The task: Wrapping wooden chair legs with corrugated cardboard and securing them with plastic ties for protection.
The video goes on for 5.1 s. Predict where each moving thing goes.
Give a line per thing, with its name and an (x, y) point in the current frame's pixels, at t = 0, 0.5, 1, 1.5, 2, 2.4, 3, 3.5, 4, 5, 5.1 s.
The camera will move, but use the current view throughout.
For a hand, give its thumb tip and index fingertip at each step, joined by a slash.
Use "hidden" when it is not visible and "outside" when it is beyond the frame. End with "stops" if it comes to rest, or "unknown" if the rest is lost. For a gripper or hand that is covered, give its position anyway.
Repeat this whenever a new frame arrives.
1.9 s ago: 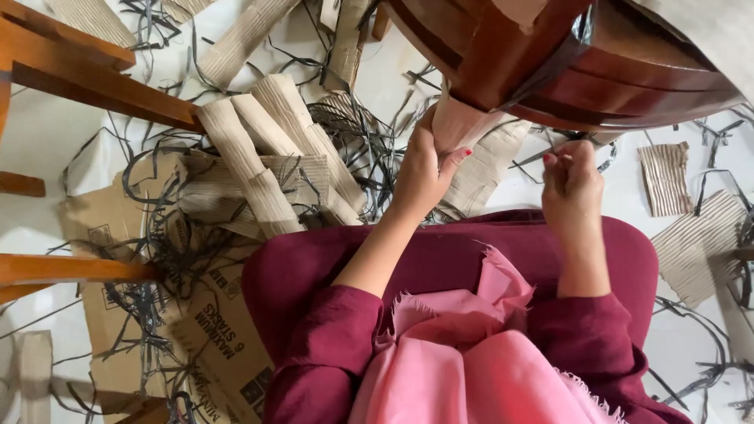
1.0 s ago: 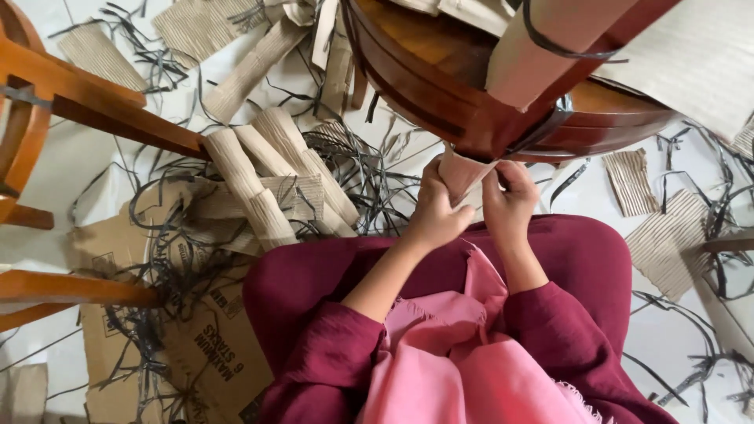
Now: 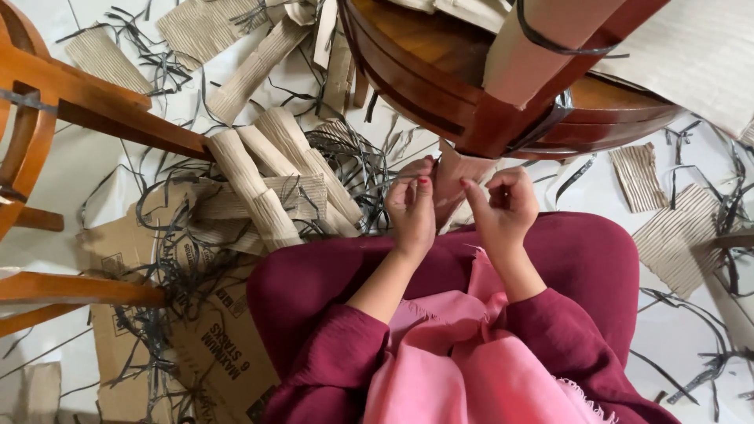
black plastic tie: (454, 192) (468, 182) (485, 197) (478, 186) (492, 200) (491, 203) (458, 186) (449, 178) (460, 185) stops
left hand: (424, 173)/(429, 169) (467, 183)/(464, 176) (476, 202)/(483, 189) (471, 190)/(480, 187) (467, 191)/(474, 188) (468, 191)/(476, 187) (455, 178)/(461, 174) (389, 150)/(402, 157) (466, 195)/(462, 186) (420, 208)/(433, 221) (421, 206)/(434, 220)
right hand: (468, 177)/(491, 188) (474, 182)/(479, 186) (456, 232)/(447, 223) (480, 192)/(477, 196) (510, 185)/(507, 189) (498, 200)/(499, 174) (478, 191)/(467, 191) (481, 186)/(474, 193) (477, 189)/(472, 192) (505, 181)/(482, 196) (486, 184)/(478, 197)

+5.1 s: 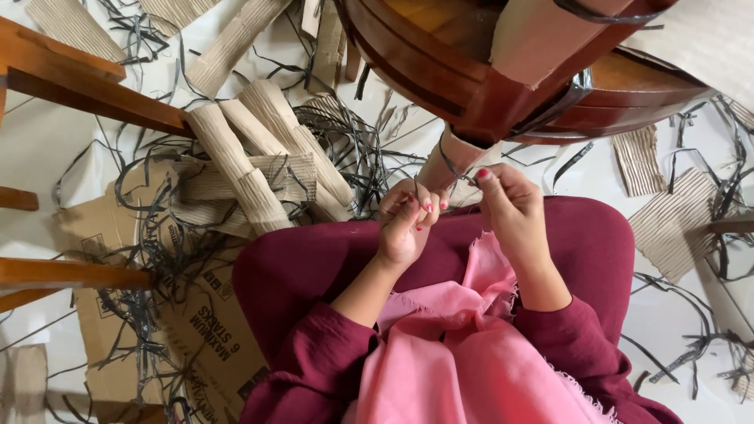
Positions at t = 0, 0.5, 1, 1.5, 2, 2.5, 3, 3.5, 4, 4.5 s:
black plastic tie: (457, 175) (459, 174) (460, 175) (460, 157) (453, 156) (447, 186) (487, 177) (485, 175) (476, 166) (472, 160)
left hand: (416, 195)/(429, 210) (400, 179)/(412, 189) (441, 199)/(445, 188) (399, 154)/(407, 175) (440, 177)/(431, 169) (462, 174)/(475, 183) (466, 166)/(480, 163) (470, 173)/(480, 167) (469, 174)/(468, 170) (465, 170)/(465, 169)
right hand: (485, 171)/(476, 185) (515, 186)/(517, 204) (477, 192)/(477, 205) (496, 155)/(505, 184) (489, 156)/(498, 186) (485, 156)/(496, 187) (478, 210)/(480, 218) (498, 180)/(505, 160) (491, 190)/(493, 193) (468, 181)/(480, 182)

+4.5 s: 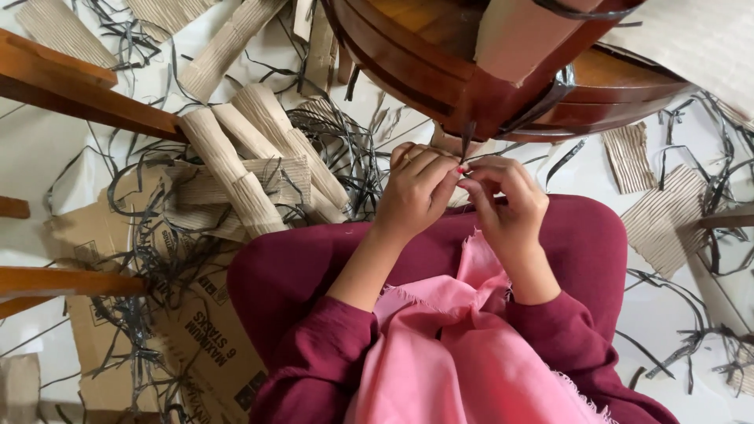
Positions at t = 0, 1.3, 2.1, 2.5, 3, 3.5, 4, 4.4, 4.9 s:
black plastic tie: (464, 159) (445, 167) (443, 162) (446, 173) (448, 166) (454, 159) stops
black plastic tie: hidden hidden hidden hidden hidden hidden hidden (349, 183) (350, 201)
left hand: (457, 168)/(457, 167) (450, 182)/(447, 168) (452, 172)/(406, 133) (442, 189)/(409, 162) (422, 167)/(398, 152) (423, 264)/(414, 260) (419, 266)/(423, 277) (416, 261)/(423, 274) (413, 264)/(420, 276)
right hand: (461, 179)/(472, 180) (468, 161)/(463, 165) (459, 172)/(459, 176) (452, 188)/(459, 175) (477, 171)/(503, 173) (430, 236)/(432, 224) (380, 220)/(376, 202) (366, 205)/(349, 185) (337, 205)/(333, 201)

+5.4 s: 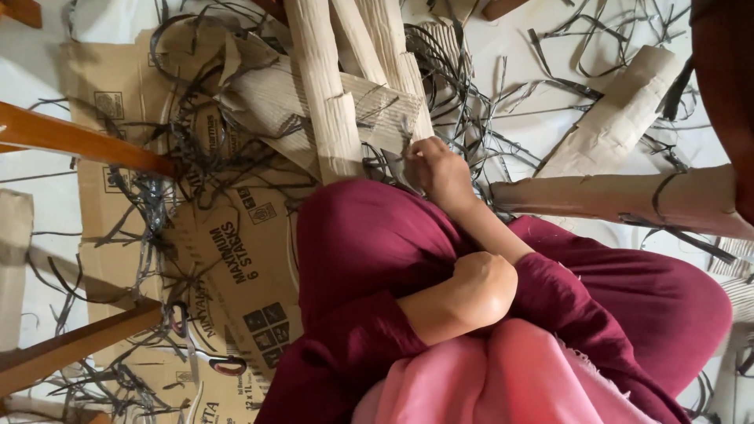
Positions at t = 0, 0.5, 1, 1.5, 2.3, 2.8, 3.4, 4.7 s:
black plastic tie: (409, 151) (401, 158) (489, 199) (518, 228) (633, 211) (525, 169) (565, 237) (540, 238)
left hand: (478, 271)/(480, 287) (488, 274)/(489, 291) (493, 276)/(491, 286) (518, 268)/(480, 256) (530, 201)/(557, 136) (523, 179)/(529, 173) (564, 238)/(571, 237) (569, 247)/(566, 250)
right hand: (411, 157)/(412, 153) (402, 165)/(400, 164) (532, 156)/(526, 158) (526, 228)/(528, 221) (616, 191)/(611, 186) (588, 195)/(585, 192) (560, 252)/(559, 244) (550, 223)/(554, 222)

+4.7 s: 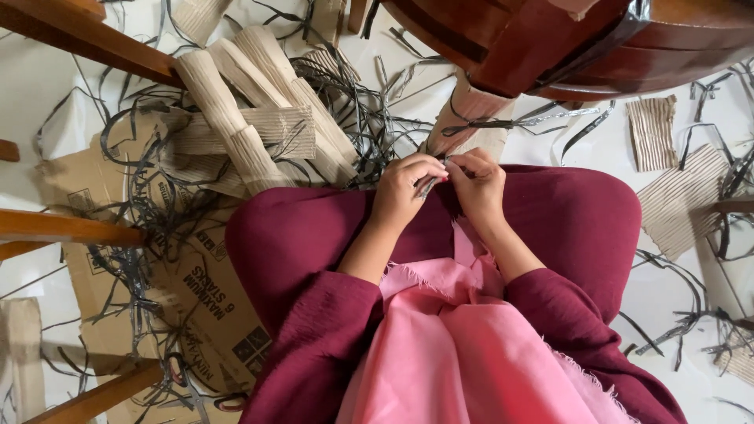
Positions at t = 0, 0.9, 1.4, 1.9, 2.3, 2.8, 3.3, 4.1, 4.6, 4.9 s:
black plastic tie: (434, 178) (436, 165) (446, 164) (435, 156) (445, 158) (461, 120) (458, 119) (455, 118) (478, 120) (487, 115)
left hand: (450, 173)/(447, 177) (425, 153)/(432, 159) (410, 130)/(424, 140) (425, 137)/(430, 127) (442, 143)/(440, 121) (469, 104)/(459, 79) (460, 105)/(445, 95) (439, 110)/(441, 129) (480, 118)/(484, 120) (474, 128)/(484, 118)
right hand: (446, 165)/(448, 162) (457, 165)/(448, 172) (463, 164)/(448, 184) (448, 163)/(466, 158) (452, 157)/(461, 157) (461, 121)/(485, 127) (468, 124)/(494, 125) (481, 117)/(482, 128) (483, 121)/(484, 132) (483, 138)/(480, 145)

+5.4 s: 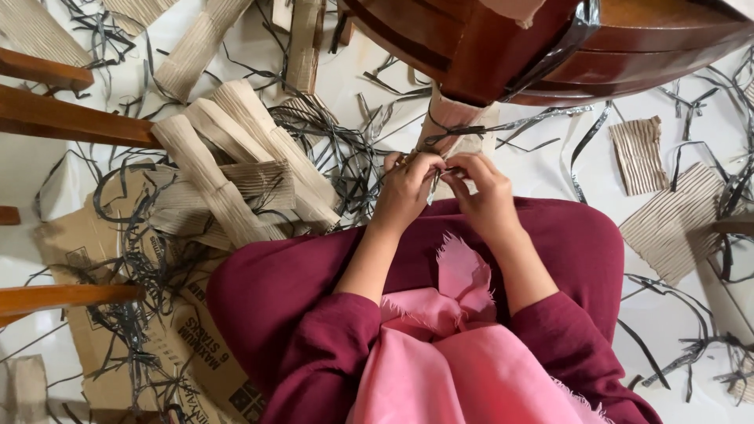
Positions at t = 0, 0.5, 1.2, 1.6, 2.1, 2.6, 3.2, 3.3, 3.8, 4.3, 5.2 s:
black plastic tie: (438, 172) (426, 164) (428, 162) (427, 159) (425, 160) (427, 163) (428, 157) stops
left hand: (436, 169)/(444, 165) (428, 156)/(427, 156) (431, 166)/(418, 154) (427, 171)/(411, 155) (427, 169)/(406, 160) (410, 163)/(391, 169) (394, 253)/(389, 235) (392, 262)/(387, 261) (399, 254)/(398, 259) (393, 247)/(390, 250) (413, 250)/(406, 248)
right hand: (443, 175)/(447, 165) (447, 169)/(438, 171) (448, 164)/(439, 166) (436, 170)/(435, 171) (432, 176)/(433, 175) (447, 166)/(450, 167) (415, 218)/(416, 212) (407, 213)/(406, 210) (356, 183)/(368, 176) (365, 178)/(366, 176) (343, 194)/(328, 173)

